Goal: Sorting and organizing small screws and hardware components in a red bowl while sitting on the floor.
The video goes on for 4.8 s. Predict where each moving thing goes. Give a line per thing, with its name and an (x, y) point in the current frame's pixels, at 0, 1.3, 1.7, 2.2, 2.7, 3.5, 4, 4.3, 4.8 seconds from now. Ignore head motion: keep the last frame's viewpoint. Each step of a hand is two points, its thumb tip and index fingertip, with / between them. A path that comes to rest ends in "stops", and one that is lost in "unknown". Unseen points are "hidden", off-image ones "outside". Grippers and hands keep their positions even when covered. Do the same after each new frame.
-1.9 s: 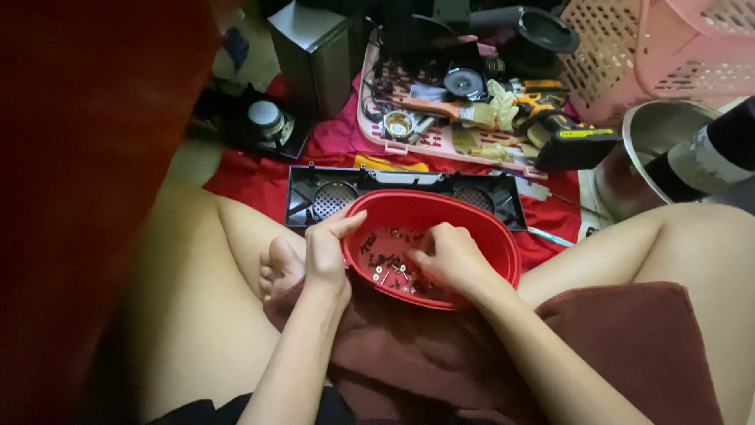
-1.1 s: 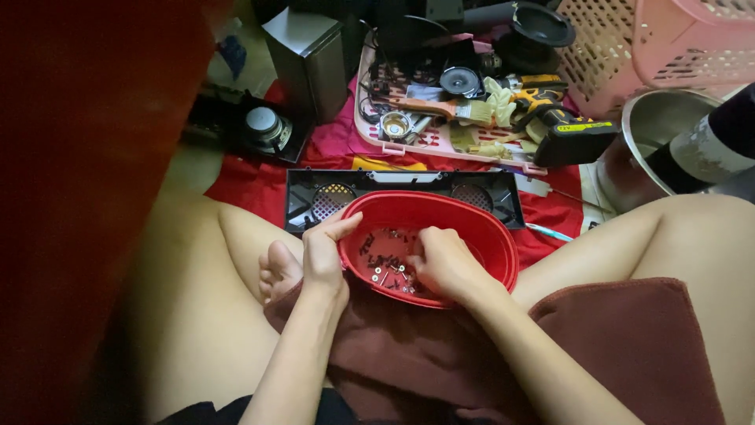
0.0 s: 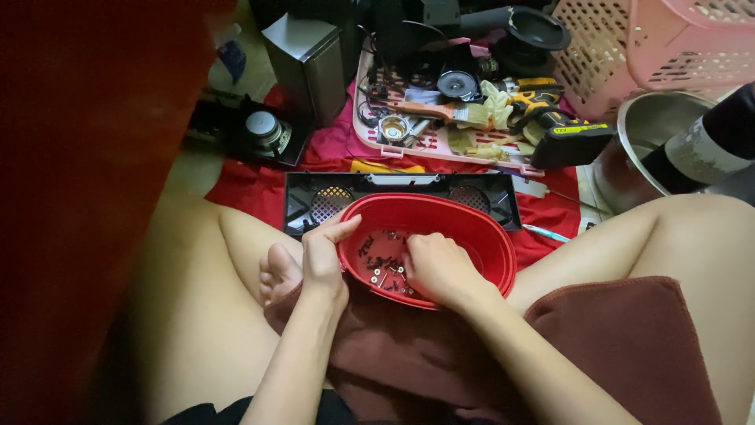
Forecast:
small black screw: hidden (393, 244) (403, 227) (422, 208) hidden hidden hidden hidden hidden
right hand: (410, 255)/(418, 264) (396, 240)/(393, 243) (405, 218)/(400, 227) (426, 198)/(419, 211) (430, 249)/(431, 262) (384, 269)/(379, 256) (378, 266)/(377, 261) (392, 239)/(390, 235) (392, 279)/(386, 268)

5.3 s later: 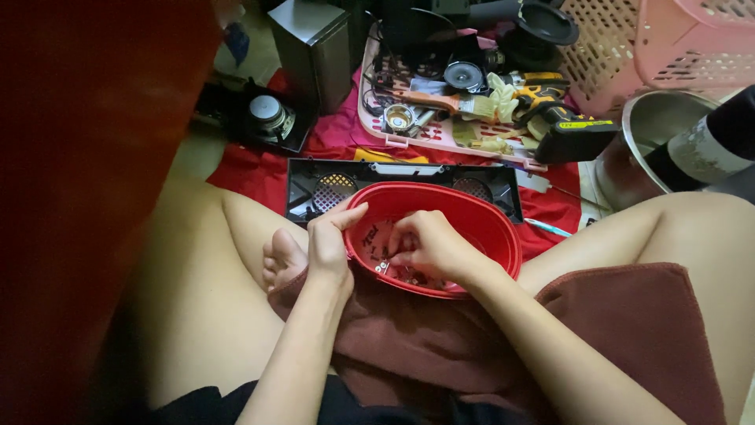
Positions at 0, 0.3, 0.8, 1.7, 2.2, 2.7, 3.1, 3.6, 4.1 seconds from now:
red oval plastic bowl: (432, 240) (433, 241) (432, 241) (431, 243) (433, 244) (430, 244) (430, 244) (420, 233) (412, 225)
left hand: (366, 206)/(365, 188) (369, 209)/(369, 191) (365, 209)/(365, 192) (364, 209)/(363, 192) (364, 211)/(362, 193) (364, 209)/(361, 192) (365, 210)/(360, 194) (346, 195)/(343, 184) (342, 174)/(337, 166)
right hand: (396, 272)/(394, 260) (396, 259)/(394, 248) (390, 255)/(391, 249) (390, 257)/(393, 250) (394, 254)/(394, 250) (392, 242)/(391, 238) (398, 238)/(397, 233) (410, 230)/(410, 225) (413, 224)/(411, 216)

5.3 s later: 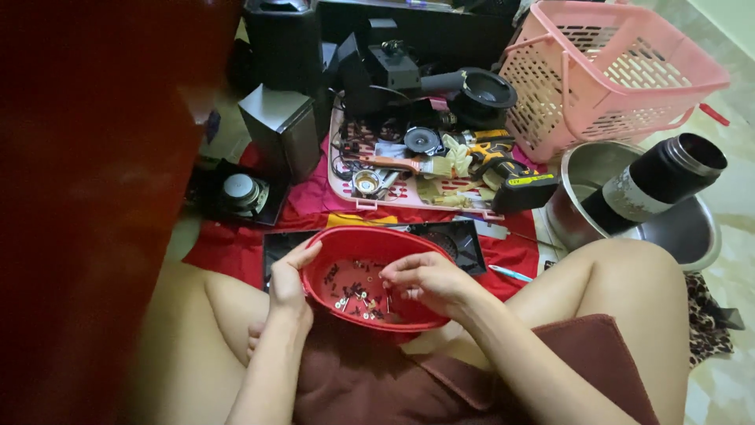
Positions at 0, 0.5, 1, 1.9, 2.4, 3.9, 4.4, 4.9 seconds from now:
red oval plastic bowl: (379, 281) (379, 283) (381, 280) (379, 283) (361, 275) stops
left hand: (316, 242)/(314, 231) (317, 244)/(315, 231) (317, 243)/(316, 232) (312, 247)/(312, 235) (296, 241)/(293, 231) (304, 241)/(301, 229) stops
right hand: (389, 278)/(384, 274) (391, 277)/(384, 272) (392, 274)/(386, 269) (389, 275)/(382, 270) (372, 268)/(369, 263) (367, 265)/(365, 258) stops

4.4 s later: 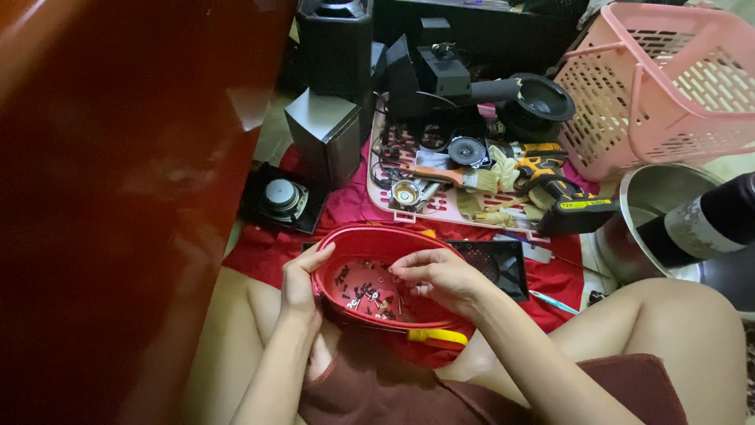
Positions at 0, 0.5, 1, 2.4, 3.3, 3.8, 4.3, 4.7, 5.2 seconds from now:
left hand: (332, 244)/(330, 231) (331, 245)/(330, 232) (333, 246)/(334, 231) (323, 245)/(320, 231) (322, 244)/(319, 230) (319, 244)/(317, 231) stops

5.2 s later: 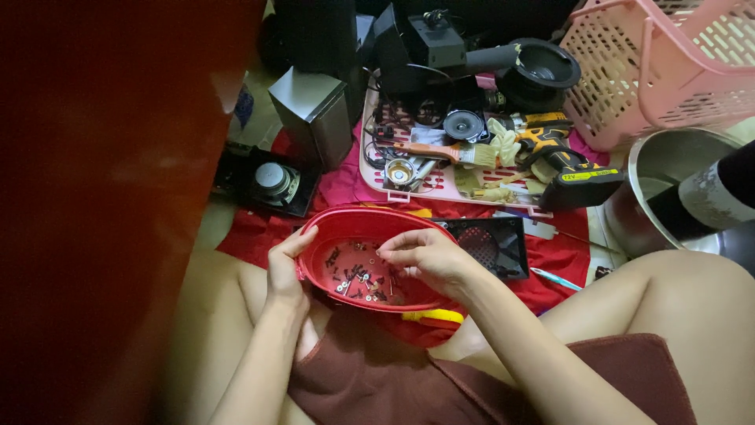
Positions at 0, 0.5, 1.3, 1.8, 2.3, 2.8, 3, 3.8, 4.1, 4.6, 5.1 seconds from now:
right hand: (384, 256)/(380, 250) (383, 256)/(379, 250) (383, 257)/(380, 251) (383, 255)/(379, 249) (381, 257)/(379, 251) (382, 256)/(379, 249) (382, 254)/(377, 249) (379, 249)/(382, 259) (377, 249)/(384, 265) (379, 245)/(385, 264) (380, 240)/(388, 261)

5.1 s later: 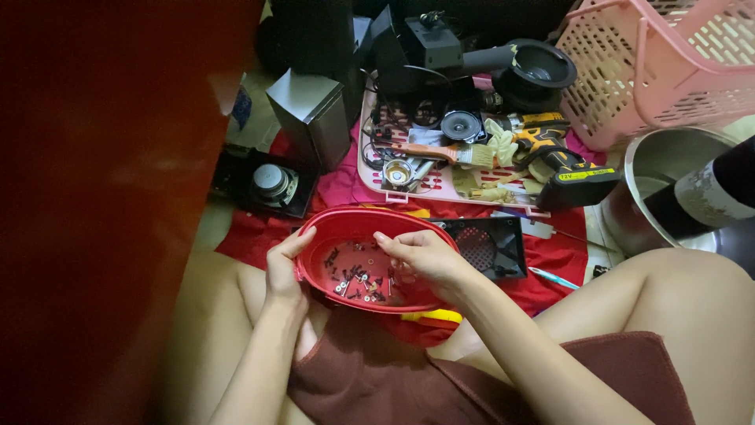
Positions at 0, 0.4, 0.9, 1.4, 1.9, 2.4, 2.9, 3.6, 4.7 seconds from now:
red oval plastic bowl: (377, 260) (378, 261) (378, 260) (378, 259) (378, 258) (380, 258) (379, 259) (380, 255) (432, 303)
left hand: (313, 228)/(312, 216) (312, 227)/(312, 216) (312, 226)/(312, 215) (314, 225)/(313, 213) (315, 225)/(314, 214) (314, 225)/(313, 214) (312, 226)/(311, 215) (314, 223)/(313, 211) (381, 256)/(376, 240)
right hand: (380, 240)/(388, 261) (380, 239)/(382, 256) (380, 241)/(380, 258) (386, 225)/(383, 254) (387, 227)/(382, 253) (387, 230)/(385, 253) (384, 237)/(380, 253) (389, 246)/(381, 248) (435, 271)/(432, 278)

